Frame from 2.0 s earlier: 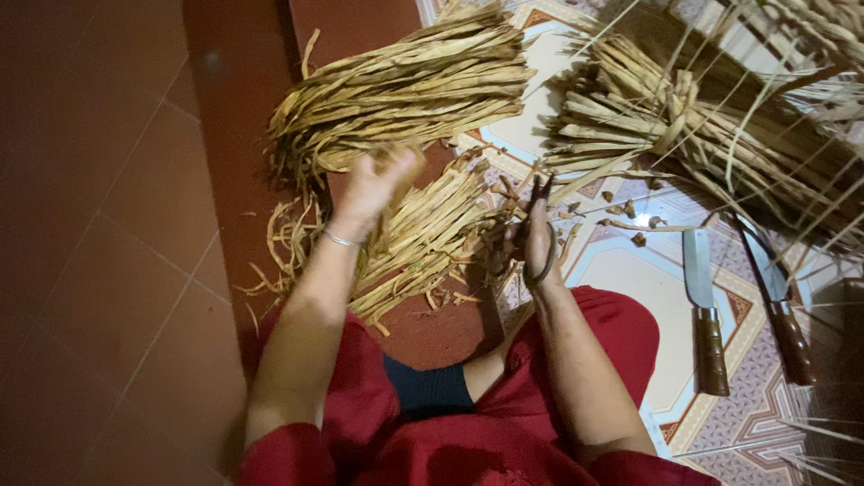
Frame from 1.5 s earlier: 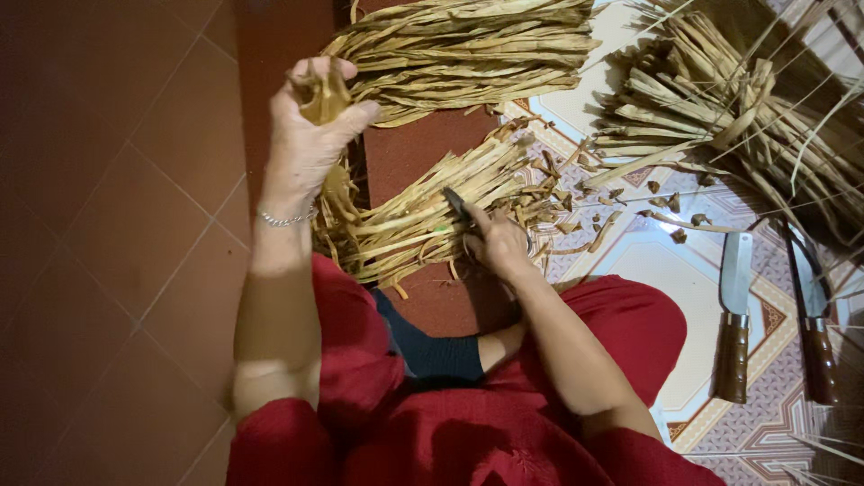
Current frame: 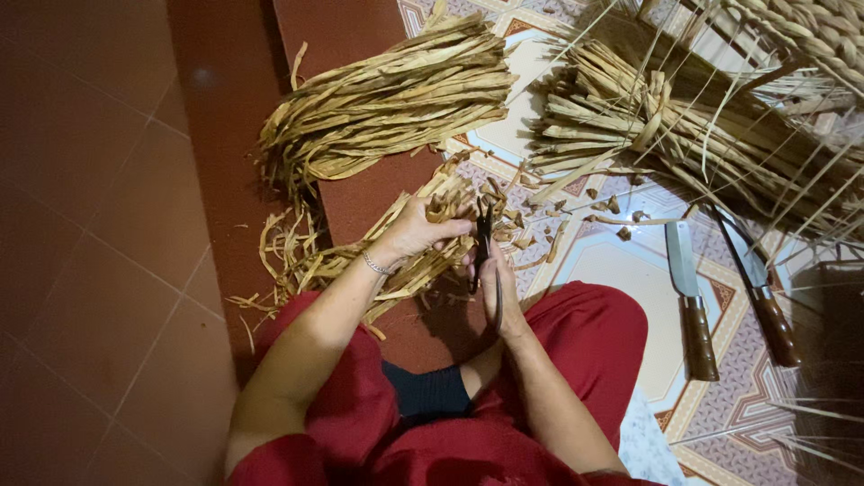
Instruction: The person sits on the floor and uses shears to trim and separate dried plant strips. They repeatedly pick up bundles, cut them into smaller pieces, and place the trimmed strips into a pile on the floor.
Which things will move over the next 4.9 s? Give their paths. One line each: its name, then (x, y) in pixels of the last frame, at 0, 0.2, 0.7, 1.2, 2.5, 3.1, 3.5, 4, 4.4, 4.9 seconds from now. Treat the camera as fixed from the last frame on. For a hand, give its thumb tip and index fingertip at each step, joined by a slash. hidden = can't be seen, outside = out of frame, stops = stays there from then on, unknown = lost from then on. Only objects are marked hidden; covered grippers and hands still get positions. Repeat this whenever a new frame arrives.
black metal shears: (483, 248) (486, 260) (484, 256) (479, 258) (552, 245) (496, 244) (483, 257) (482, 260) (482, 257) (529, 251)
handful of dried plant strips: (437, 216) (440, 215) (443, 217) (438, 218) (401, 260) (429, 213) (437, 216) (440, 216) (440, 219) (422, 200)
left hand: (470, 224)/(462, 215) (473, 225)/(467, 214) (468, 220)/(460, 221) (467, 223)/(461, 222) (452, 266)/(446, 259) (453, 223)/(451, 215) (463, 222)/(461, 211) (462, 222)/(457, 220) (465, 231)/(456, 235) (432, 205)/(428, 194)
right hand: (489, 259)/(475, 234) (477, 261)/(484, 229) (483, 256)/(476, 237) (471, 263)/(480, 234) (590, 225)/(538, 223) (495, 242)/(487, 238) (479, 253)/(477, 236) (478, 255)/(472, 261) (485, 251)/(469, 252) (564, 229)/(517, 230)

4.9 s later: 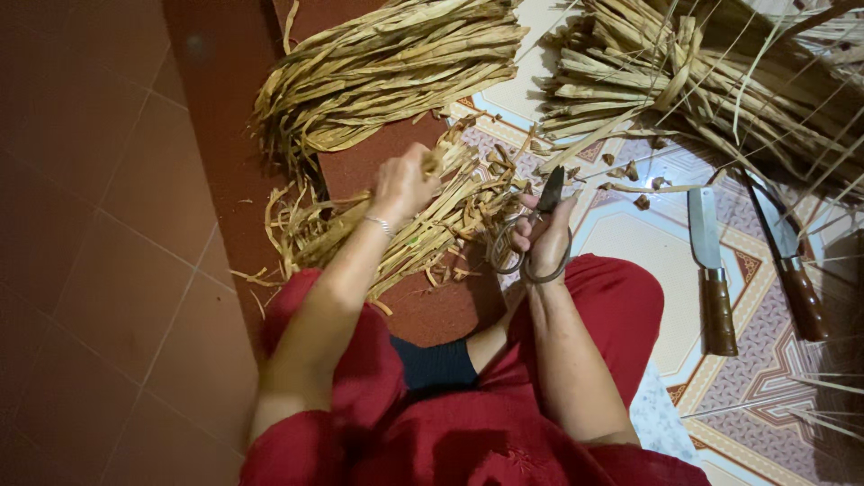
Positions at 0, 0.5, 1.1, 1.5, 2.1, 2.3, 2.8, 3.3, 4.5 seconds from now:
black metal shears: (540, 221) (522, 217) (495, 221) (498, 223) (492, 225) (492, 226) (489, 230) (493, 227) (506, 214)
handful of dried plant strips: (427, 170) (439, 175) (434, 187) (438, 187) (434, 171) (439, 169) (448, 186) stops
left hand: (437, 175)/(433, 164) (452, 182)/(453, 180) (458, 195)/(456, 188) (460, 197)/(461, 191) (456, 185)/(450, 185) (459, 183)/(450, 187) (472, 198)/(467, 191) (465, 194)/(460, 181) (470, 189)/(465, 179)
right hand: (578, 199)/(528, 200) (536, 201)/(503, 210) (497, 214)/(479, 215) (490, 216)/(490, 211) (495, 220)/(476, 224) (488, 220)/(478, 222) (484, 224)/(481, 215) (491, 220)/(478, 223) (507, 208)/(495, 207)

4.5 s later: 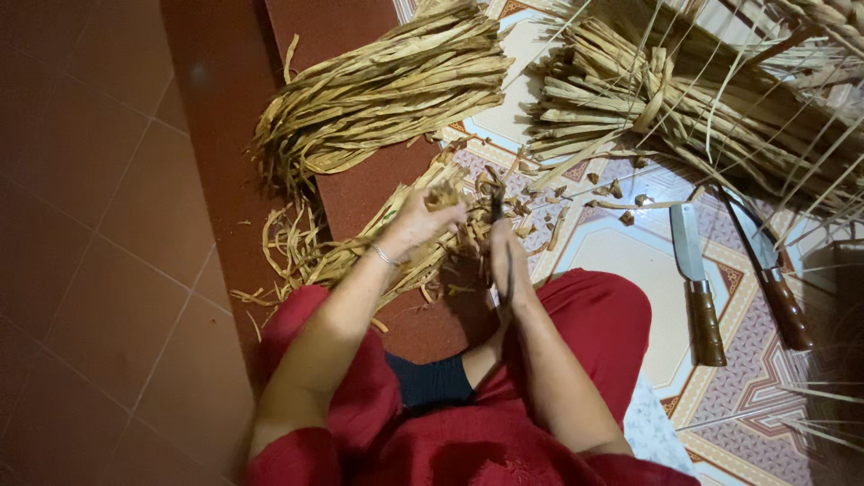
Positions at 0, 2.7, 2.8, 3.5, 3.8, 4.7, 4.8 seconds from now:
black metal shears: (498, 232) (411, 286) (411, 286) (411, 286) (411, 286) (419, 258) (419, 260)
handful of dried plant strips: (439, 201) (200, 144) (239, 166) (440, 222) (409, 229) (388, 174) (387, 172)
left hand: (463, 208)/(458, 199) outside outside (404, 203)/(389, 157) (467, 236)/(462, 154) (411, 178)/(413, 162) (401, 170)/(409, 162)
right hand: (499, 226)/(488, 226) (445, 231)/(429, 194) (469, 239)/(467, 224) (474, 213)/(460, 207) (469, 210)/(454, 162) (441, 276)/(432, 255) (438, 281)/(434, 259)

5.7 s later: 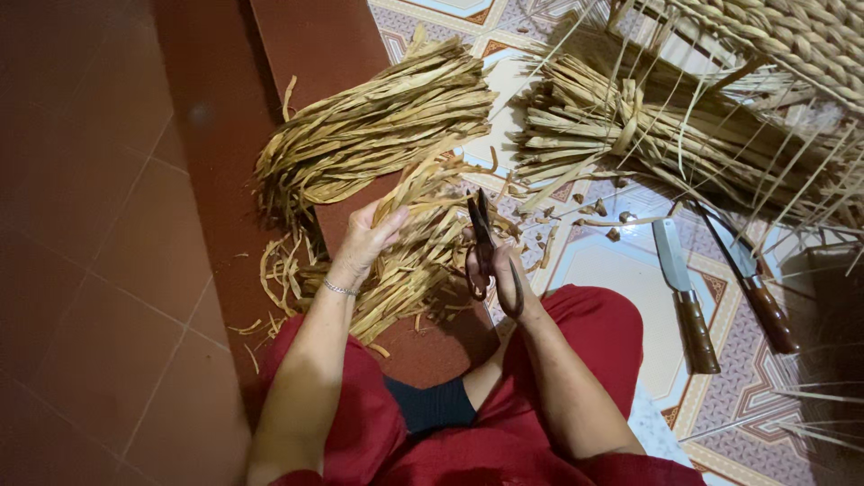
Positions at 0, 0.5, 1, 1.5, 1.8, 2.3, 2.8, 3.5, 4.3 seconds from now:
black metal shears: (487, 248) (495, 249) (507, 244) (506, 259) (465, 278) (503, 249) (512, 248) (482, 270) (480, 271)
handful of dried plant strips: (391, 208) (386, 205) (385, 215) (372, 197) (353, 191) (357, 198) (352, 203) (370, 212) (380, 209)
left hand: (404, 211)/(407, 200) (398, 211)/(405, 210) (397, 224)/(402, 227) (381, 203)/(379, 220) (358, 193)/(358, 217) (358, 199)/(354, 223) (360, 216)/(364, 205) (379, 222)/(381, 213) (397, 212)/(389, 227)
right hand: (507, 248)/(466, 230) (516, 244)/(473, 232) (534, 236)/(479, 229) (516, 266)/(482, 238) (478, 279)/(446, 258) (523, 242)/(482, 237) (527, 236)/(494, 233) (465, 269)/(468, 237) (463, 265)/(469, 240)

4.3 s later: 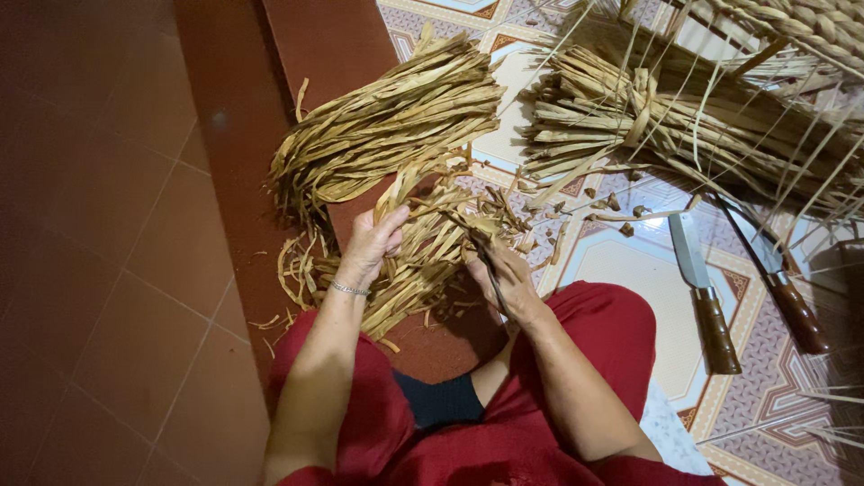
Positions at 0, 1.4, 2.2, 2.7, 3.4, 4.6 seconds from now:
black metal shears: (487, 267) (484, 256) (493, 247) (507, 243) (607, 226) (542, 243)
handful of dried plant strips: (389, 207) (411, 221) (377, 205) (380, 220) (367, 231) (395, 231)
left hand: (406, 209)/(398, 224) (430, 226)/(429, 231) (371, 207)/(373, 230) (377, 222)/(395, 227) (346, 238)/(379, 238) (393, 236)/(402, 219)
right hand: (471, 261)/(477, 236) (474, 259)/(477, 243) (514, 237)/(472, 235) (506, 234)/(488, 229) (624, 219)/(587, 202) (565, 248)/(519, 227)

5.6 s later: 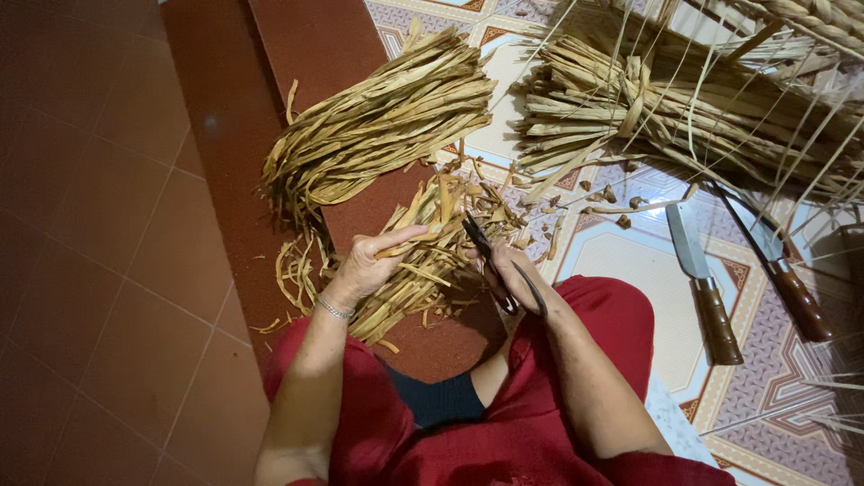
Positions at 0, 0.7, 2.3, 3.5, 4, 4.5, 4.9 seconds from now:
black metal shears: (491, 259) (500, 245) (539, 227) (560, 220) (515, 241) (502, 249) (532, 232)
handful of dried plant strips: (402, 243) (407, 242) (268, 10) hidden hidden hidden hidden
single dried plant strip: hidden hidden hidden (398, 220) (449, 213) (464, 231) (491, 246)
left hand: (410, 253)/(424, 229) (410, 254)/(423, 230) (121, 12)/outside (385, 233)/(386, 232) (443, 219)/(450, 216) (468, 227)/(471, 227) (484, 249)/(489, 254)
right hand: (500, 245)/(470, 256) (511, 242)/(484, 240) (556, 206)/(521, 220) (544, 209)/(546, 213) (521, 235)/(503, 239) (500, 248)/(492, 241) (507, 241)/(514, 220)

